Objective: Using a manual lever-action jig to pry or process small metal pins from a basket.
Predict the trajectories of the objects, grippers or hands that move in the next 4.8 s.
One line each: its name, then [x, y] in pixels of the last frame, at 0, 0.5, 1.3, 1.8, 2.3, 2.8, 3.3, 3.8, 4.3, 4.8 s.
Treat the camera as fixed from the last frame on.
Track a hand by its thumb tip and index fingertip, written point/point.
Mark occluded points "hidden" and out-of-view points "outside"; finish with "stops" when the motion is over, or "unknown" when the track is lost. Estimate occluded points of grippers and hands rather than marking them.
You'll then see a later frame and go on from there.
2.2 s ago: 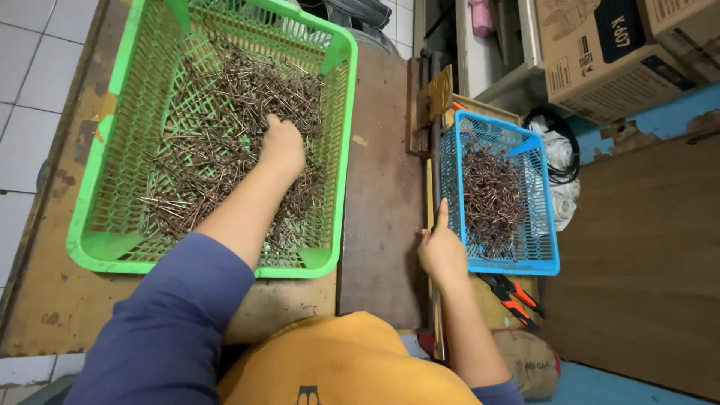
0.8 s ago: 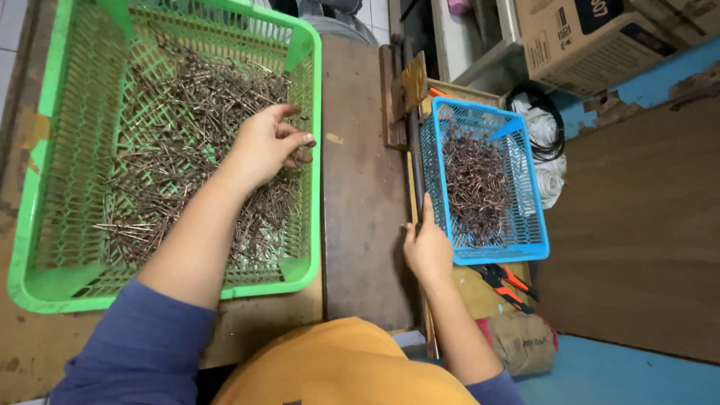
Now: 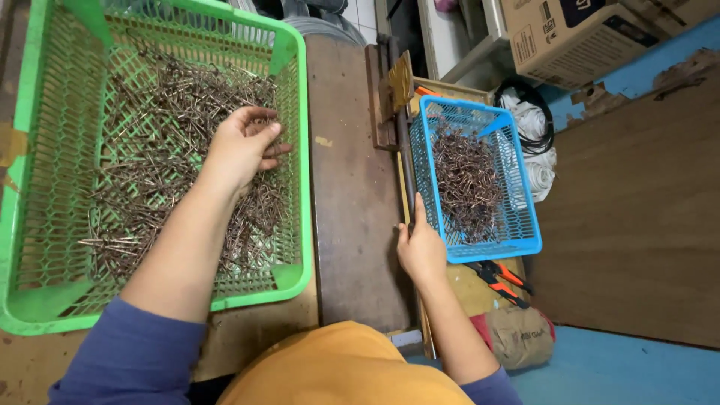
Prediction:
long steel jig lever handle: [413, 209] [412, 209] [405, 223] stops
left hand: [276, 123]/[271, 113] [277, 141]/[272, 133] [275, 120]/[275, 108] [241, 162]/[229, 138] [247, 153]/[235, 131] [245, 169]/[252, 159] [249, 133]/[242, 124] [242, 148]/[239, 141] [192, 172]/[201, 171] [295, 132]/[297, 122]

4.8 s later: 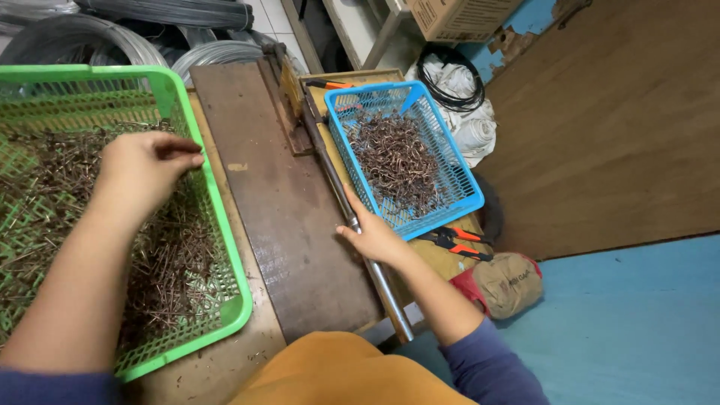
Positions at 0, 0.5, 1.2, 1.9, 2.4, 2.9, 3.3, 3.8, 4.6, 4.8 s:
long steel jig lever handle: [347, 210] [377, 175] [381, 175] [366, 204] [362, 205] [359, 211] [357, 213] stops
small copper-colored metal pin: hidden [274, 118] [287, 115] [304, 116] stops
left hand: [195, 164]/[195, 153] [266, 126]/[266, 117] [275, 115]/[272, 106] [298, 116]/[291, 105] [297, 118]/[294, 109] [291, 106]/[280, 75] [389, 167]/[388, 138] [386, 168]/[381, 142] [383, 172]/[381, 146] [383, 174]/[382, 146]
right hand: [343, 230]/[347, 184] [369, 198]/[367, 146] [375, 197]/[373, 148] [364, 222]/[361, 175] [361, 221]/[357, 175] [359, 226]/[356, 180] [352, 224]/[359, 187] [344, 231]/[357, 195] [347, 225]/[357, 198] [349, 228]/[356, 202]

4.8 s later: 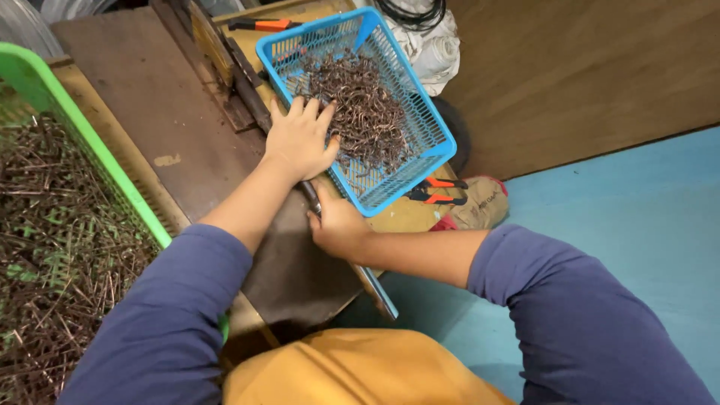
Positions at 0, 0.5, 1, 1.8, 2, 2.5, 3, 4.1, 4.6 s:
long steel jig lever handle: [312, 198] [312, 198] [313, 200] [334, 164] [327, 117] [318, 189] [318, 193] [309, 194] [308, 187]
small copper-colored metal pin: [219, 89] [219, 89] [221, 90] [222, 92] [227, 104] [210, 91] [223, 188] hidden hidden
left hand: [337, 140]/[331, 105] [337, 145]/[329, 107] [256, 91]/[236, 74] [209, 84]/[204, 84] [224, 97]/[216, 91] [188, 94]/[188, 103] [212, 194]/[194, 196] [90, 207]/[13, 183] [117, 204]/[83, 187]
right hand: [309, 214]/[312, 180] [309, 214]/[315, 191] [312, 217]/[320, 160] [331, 190]/[327, 112] [324, 148]/[311, 50] [320, 210]/[317, 152] [319, 210]/[314, 160] [313, 217]/[305, 167] [309, 212]/[301, 160]

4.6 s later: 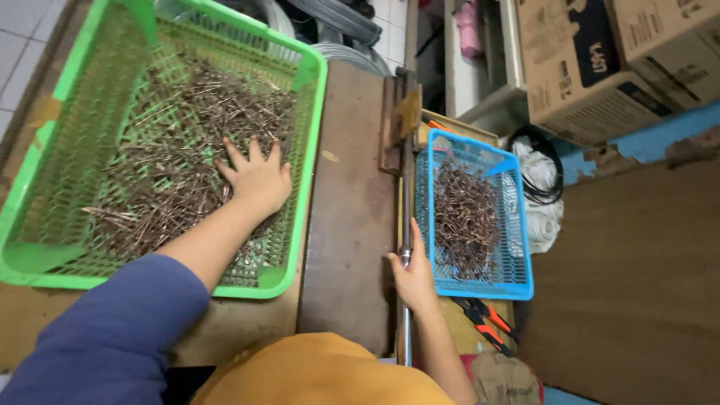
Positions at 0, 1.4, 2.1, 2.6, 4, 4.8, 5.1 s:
long steel jig lever handle: [405, 242] [402, 244] [404, 242] [402, 240] [409, 253] [443, 238] [441, 239]
left hand: [286, 166]/[276, 145] [236, 127]/[229, 119] [259, 142]/[260, 127] [247, 133]/[249, 122] [359, 134]/[366, 128] [363, 144]/[368, 137] [377, 143]/[381, 134]
right hand: [392, 260]/[414, 221] [384, 264]/[410, 224] [388, 259]/[412, 219] [387, 259]/[411, 218] [398, 267]/[416, 225] [434, 255]/[447, 214] [431, 256]/[446, 213]

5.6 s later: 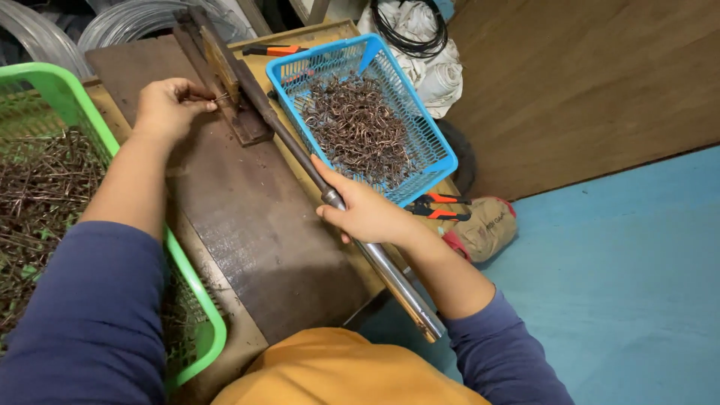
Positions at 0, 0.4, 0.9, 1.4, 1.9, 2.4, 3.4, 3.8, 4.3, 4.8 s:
long steel jig lever handle: [326, 190] [322, 202] [317, 203] [310, 206] [311, 204] [310, 203] [305, 200] [308, 199] [308, 203] [312, 207]
left hand: [210, 112]/[207, 95] [215, 104]/[217, 87] [214, 107]/[217, 92] [218, 106]/[219, 92] [341, 158]/[335, 120] [340, 159]/[335, 122] [340, 156]/[334, 120] [343, 159]/[335, 121] [337, 161]/[333, 125] [196, 80]/[158, 57]
right hand: [329, 213]/[318, 160] [319, 226]/[310, 170] [311, 221]/[306, 172] [306, 220]/[304, 176] [298, 219]/[309, 181] [296, 225]/[306, 190] [304, 218]/[307, 193] [303, 216]/[308, 196] [307, 220]/[311, 193] [311, 223]/[315, 170]

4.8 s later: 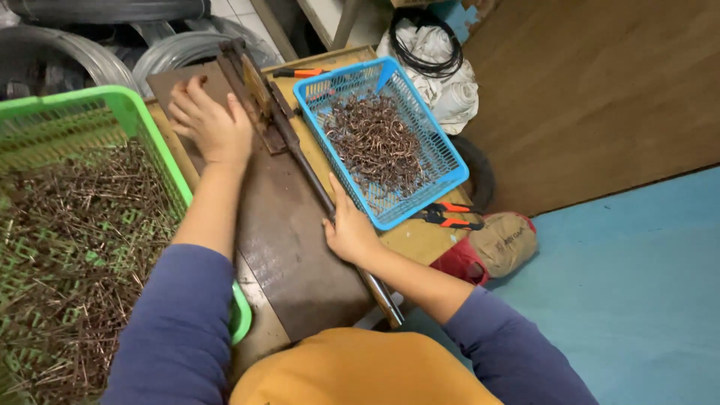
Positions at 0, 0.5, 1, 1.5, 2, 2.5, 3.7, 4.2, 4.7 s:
long steel jig lever handle: [330, 209] [329, 208] [327, 207] [339, 160] [328, 207] [332, 212] [326, 205] stops
small copper-colored metal pin: [257, 115] [255, 114] [254, 116] [258, 123] [224, 122] hidden hidden hidden hidden
left hand: [234, 96]/[204, 76] [251, 117]/[243, 117] [249, 117]/[243, 116] [249, 125]/[244, 123] [201, 119]/[195, 120] [195, 207]/[181, 208] [168, 213]/[110, 200] [165, 223]/[145, 205] [159, 225]/[129, 209]
right hand: [328, 224]/[333, 176] [326, 226]/[327, 183] [322, 225]/[324, 177] [332, 177]/[328, 119] [326, 224]/[333, 174] [326, 222]/[333, 178] [323, 222]/[322, 181] stops

